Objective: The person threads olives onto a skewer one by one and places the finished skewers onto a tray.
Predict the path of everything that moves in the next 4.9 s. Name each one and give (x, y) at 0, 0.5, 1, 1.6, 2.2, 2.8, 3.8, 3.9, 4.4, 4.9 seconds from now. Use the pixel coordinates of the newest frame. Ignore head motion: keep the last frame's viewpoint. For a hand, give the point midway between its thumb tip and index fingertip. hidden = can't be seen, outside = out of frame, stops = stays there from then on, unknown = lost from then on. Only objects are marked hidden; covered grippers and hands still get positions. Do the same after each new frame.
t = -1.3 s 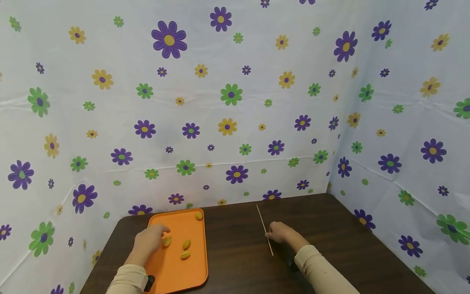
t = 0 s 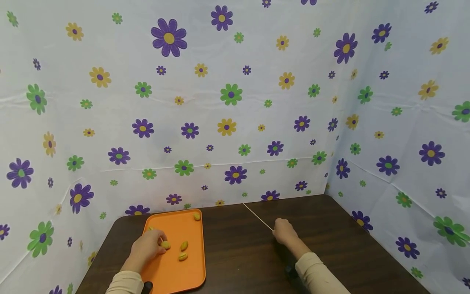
wooden skewer: (262, 221) (264, 220) (262, 215) (262, 215) (264, 212) (254, 210) (247, 211) (247, 210) (242, 210) (237, 210)
green olive: (165, 244) (165, 246) (167, 247) (167, 249) (169, 239) (173, 229) (182, 224) (182, 223) (187, 220) (192, 218)
left hand: (163, 250) (162, 251) (164, 248) (164, 253) (167, 243) (171, 233) (181, 227) (181, 226) (186, 223) (191, 222)
right hand: (276, 234) (280, 229) (280, 224) (280, 224) (282, 220) (276, 214) (269, 212) (269, 212) (264, 211) (260, 211)

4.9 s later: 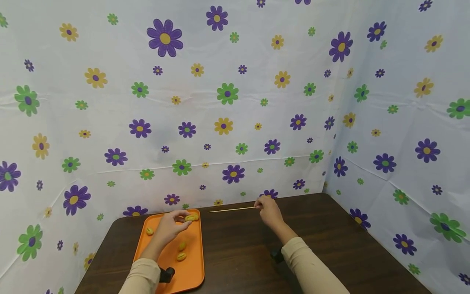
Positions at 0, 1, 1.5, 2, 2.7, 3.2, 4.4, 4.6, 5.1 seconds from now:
wooden skewer: (235, 209) (224, 213) (223, 214) (220, 216) (218, 216) (217, 214) (213, 214) stops
right hand: (258, 210) (247, 212) (247, 214) (244, 214) (242, 217) (239, 216) (234, 216) stops

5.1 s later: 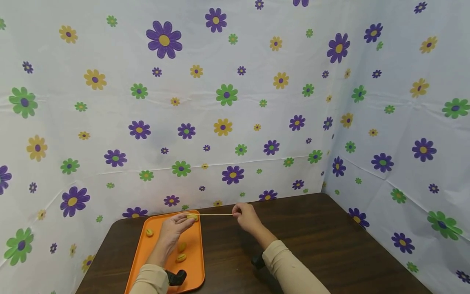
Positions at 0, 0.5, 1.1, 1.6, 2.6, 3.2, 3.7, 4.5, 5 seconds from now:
wooden skewer: (211, 215) (209, 216) (208, 216) (206, 217) (204, 216) (203, 216) (200, 218) stops
right hand: (234, 217) (231, 218) (230, 217) (229, 217) (227, 217) (225, 218) stops

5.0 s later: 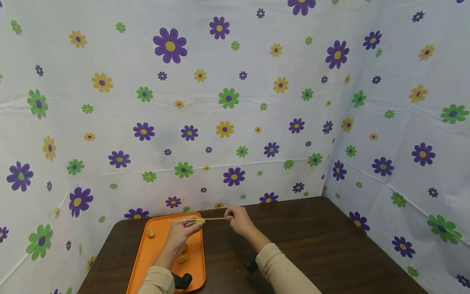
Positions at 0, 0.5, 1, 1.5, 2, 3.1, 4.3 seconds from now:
wooden skewer: (201, 220) (200, 220) (196, 217) (194, 217) (192, 217) (208, 215) (214, 222)
green olive: (201, 220) (202, 221) (202, 218) (205, 218) (207, 218) (221, 218) (229, 224)
green olive: (184, 248) (184, 248) (184, 248) hidden hidden (184, 245) (185, 224)
left hand: (199, 223) (200, 223) (201, 220) (205, 220) (206, 220) (182, 247) (185, 229)
right hand: (225, 221) (225, 221) (222, 219) (220, 219) (217, 219) (231, 219) (238, 224)

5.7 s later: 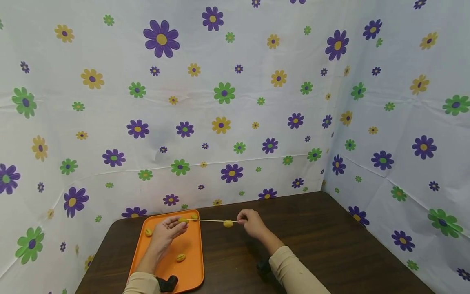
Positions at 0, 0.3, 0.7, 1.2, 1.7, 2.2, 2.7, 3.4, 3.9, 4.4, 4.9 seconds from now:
wooden skewer: (211, 220) (210, 220) (209, 221) (208, 221) (206, 220) (204, 220) (203, 220) (202, 219) stops
green olive: (228, 224) (227, 224) (226, 224) (224, 224) (222, 222) (220, 223) (220, 223) (217, 222) stops
green olive: (184, 220) (185, 220) (187, 222) (189, 222) (190, 221) (192, 222) (194, 221) (196, 220) (199, 220) (201, 221) (203, 222)
left hand: (182, 223) (184, 223) (186, 224) (188, 224) (190, 223) (191, 224) (194, 223) (196, 222) (199, 222) (201, 222) (203, 224)
right hand: (238, 224) (236, 224) (235, 224) (233, 224) (231, 223) (230, 224) (229, 222) (227, 222) stops

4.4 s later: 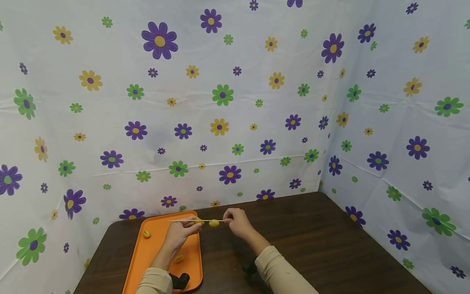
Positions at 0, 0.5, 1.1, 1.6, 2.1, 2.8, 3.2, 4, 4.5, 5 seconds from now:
wooden skewer: (198, 220) (197, 222) (198, 219) (205, 219) stops
green olive: (199, 222) (202, 223) (203, 220) (210, 220) stops
green olive: (179, 259) (179, 259) (179, 259) (179, 259) (180, 258) (178, 237) (174, 224) (176, 221) (179, 224) (181, 221)
left hand: (199, 223) (201, 225) (196, 226) (177, 255) (179, 264) (178, 241) (175, 225) (175, 223) (180, 225) (181, 224)

